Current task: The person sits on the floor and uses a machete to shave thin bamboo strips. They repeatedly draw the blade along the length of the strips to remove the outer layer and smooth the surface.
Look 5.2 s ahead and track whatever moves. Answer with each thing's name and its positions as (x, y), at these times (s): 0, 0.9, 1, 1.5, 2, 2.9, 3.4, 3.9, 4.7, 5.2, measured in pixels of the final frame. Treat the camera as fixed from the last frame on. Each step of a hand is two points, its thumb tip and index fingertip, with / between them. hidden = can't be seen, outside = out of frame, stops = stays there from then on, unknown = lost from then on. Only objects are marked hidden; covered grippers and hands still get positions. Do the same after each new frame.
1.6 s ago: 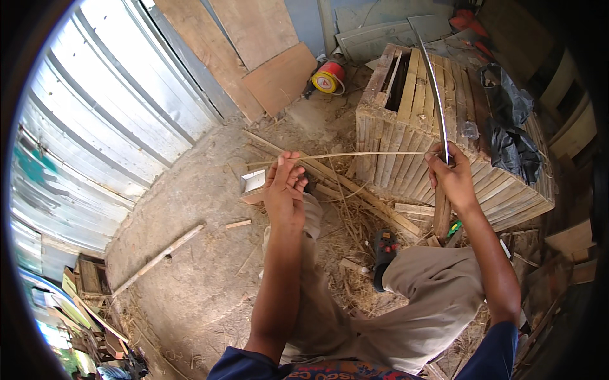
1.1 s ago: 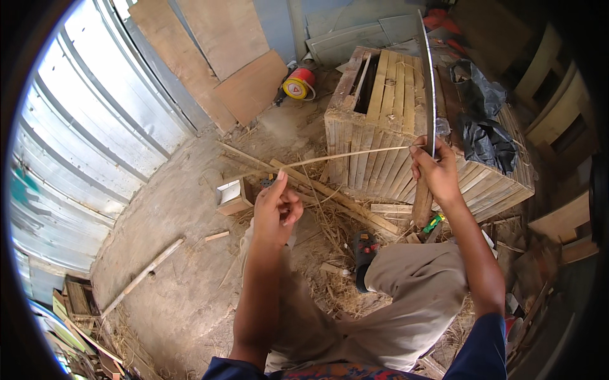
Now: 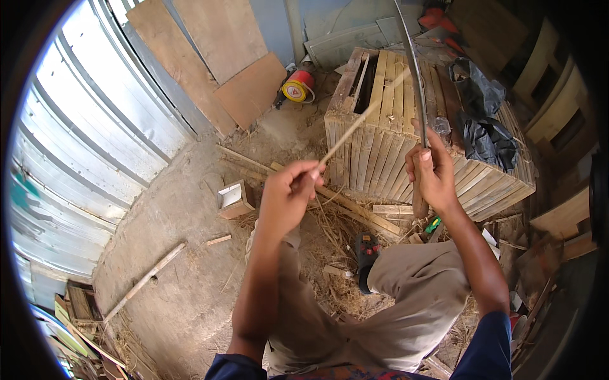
machete with wooden handle: (422, 109) (368, 104) (357, 105) (316, 179) (382, 108) (394, 111) (326, 187) (406, 112) (404, 114) (401, 106)
thin bamboo strip: (328, 157) (354, 165) (352, 167) (348, 163) (346, 173) (345, 180) (352, 174) (347, 179) (355, 189) (368, 178)
left hand: (316, 173)/(321, 170) (346, 179)/(358, 157) (347, 180)/(359, 161) (339, 181)/(348, 176) (340, 187)/(352, 173) (344, 192)/(351, 202) (345, 187)/(349, 198) (346, 185)/(359, 187) (350, 199)/(362, 184) (364, 194)/(370, 179)
right hand: (417, 148)/(414, 123) (390, 150)/(385, 125) (384, 153)/(380, 128) (358, 198)/(348, 156) (395, 140)/(408, 115) (403, 142)/(411, 158) (363, 198)/(378, 187) (415, 143)/(417, 158) (407, 135)/(415, 155) (387, 147)/(389, 154)

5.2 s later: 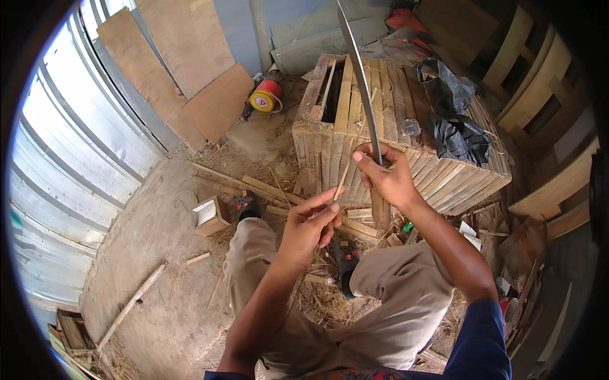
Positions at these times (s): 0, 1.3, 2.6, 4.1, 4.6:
machete with wooden handle: (368, 112) (275, 189) (335, 132) (355, 132) (353, 123)
thin bamboo strip: (340, 188) (274, 203) (286, 198) (304, 190) (316, 192)
left hand: (337, 205)/(342, 188) (274, 180)/(285, 195) (283, 182)/(292, 172) (304, 187)/(308, 178) (319, 196)/(320, 189)
right hand: (357, 155)/(359, 162) (329, 205)/(336, 154) (349, 181)/(355, 172) (357, 161)/(363, 173) (343, 168)/(342, 170)

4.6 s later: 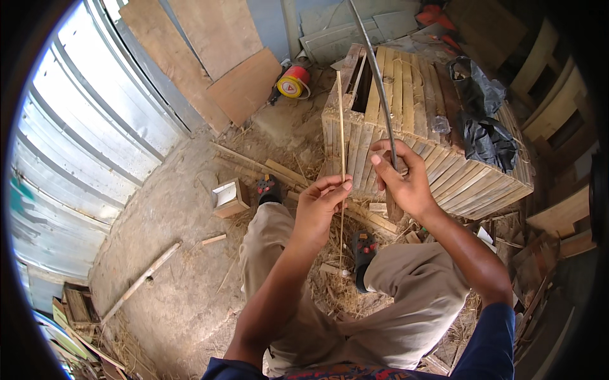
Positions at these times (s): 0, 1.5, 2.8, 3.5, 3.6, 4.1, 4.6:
machete with wooden handle: (386, 114) (381, 112) (379, 126) (312, 182) (313, 191) (323, 183) (325, 180)
thin bamboo strip: (344, 180) (364, 189) (362, 199) (338, 210) (340, 214) stops
left hand: (347, 185)/(347, 178) (368, 197)/(362, 206) (357, 224)/(348, 222) (344, 186)/(352, 185) (343, 189)/(349, 177) (352, 190)/(357, 193) (348, 187)/(353, 193)
right hand: (373, 159)/(372, 161) (370, 166)/(370, 165) (367, 176)/(363, 174) (356, 198)/(354, 165) (354, 202)/(353, 164) (362, 198)/(370, 169) (361, 195)/(377, 171)

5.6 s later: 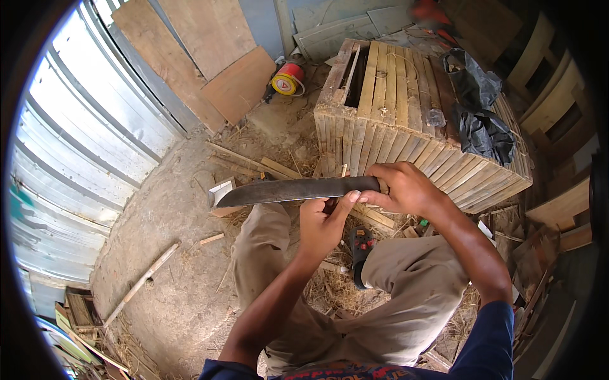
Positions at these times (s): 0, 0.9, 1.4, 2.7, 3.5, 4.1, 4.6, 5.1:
machete with wooden handle: (319, 188) (320, 178) (320, 180) (323, 195) (323, 180) (349, 119) (402, 142) (332, 165)
thin bamboo strip: (340, 214) (339, 208) (337, 209) (340, 217) (338, 209) (340, 195) (357, 193) (323, 188)
left hand: (351, 188)/(353, 187) (352, 185)/(352, 185) (351, 192)/(350, 182) (359, 197)/(360, 186) (353, 186)/(352, 187) (342, 175)/(355, 176) (362, 189)/(372, 190) (328, 170)/(333, 158)
right hand: (362, 201)/(373, 179) (360, 193)/(376, 176) (359, 193)/(378, 177) (363, 205)/(379, 192) (360, 193)/(383, 174) (360, 170)/(370, 169) (378, 144)/(382, 145) (376, 184)/(380, 171)

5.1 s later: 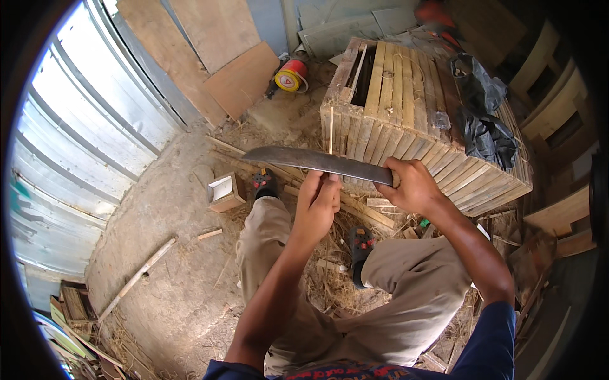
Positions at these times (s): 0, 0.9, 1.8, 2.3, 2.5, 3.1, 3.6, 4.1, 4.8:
machete with wooden handle: (338, 166) (346, 166) (344, 162) (379, 122) (374, 122) (326, 168) (330, 175) (335, 170) (327, 177)
thin bamboo strip: (330, 190) (329, 191) (327, 193) (337, 197) (359, 194) (337, 202) stops
left hand: (336, 172)/(341, 160) (349, 174)/(345, 182) (343, 169)/(335, 197) (338, 172)/(353, 178) (359, 183)/(374, 188) (337, 179)/(339, 158) (345, 179)/(346, 157) (348, 177)/(354, 185) (342, 179)/(346, 156)
right hand: (382, 188)/(386, 174) (389, 183)/(398, 169) (388, 180)/(397, 165) (382, 156)/(389, 165) (366, 159)/(366, 162) (355, 191)/(375, 187) (364, 195)/(384, 187) (371, 189)/(386, 173) (362, 194)/(383, 188)

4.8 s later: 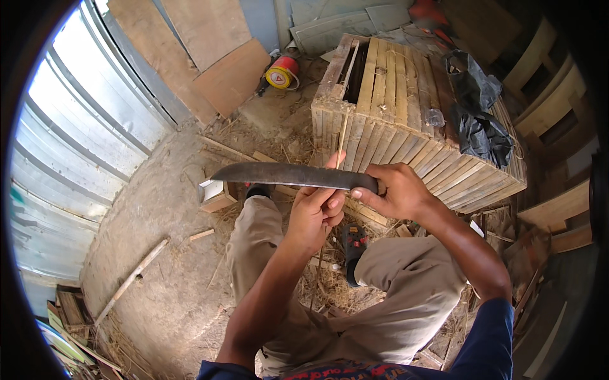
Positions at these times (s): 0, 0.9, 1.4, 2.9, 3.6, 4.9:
machete with wooden handle: (319, 177) (347, 155) (351, 128) (388, 125) (372, 137) (362, 149)
thin bamboo strip: (330, 201) (324, 203) (327, 206) (358, 202) (342, 208) (325, 210)
left hand: (334, 179)/(338, 155) (331, 181)/(337, 161) (325, 176)/(342, 164) (361, 191)/(371, 197) (355, 191)/(362, 203) (341, 186)/(350, 192)
right hand: (354, 194)/(376, 187) (373, 171)/(388, 171) (378, 158)/(382, 151) (379, 137)/(375, 138) (383, 155)/(383, 171) (372, 165)/(377, 183)

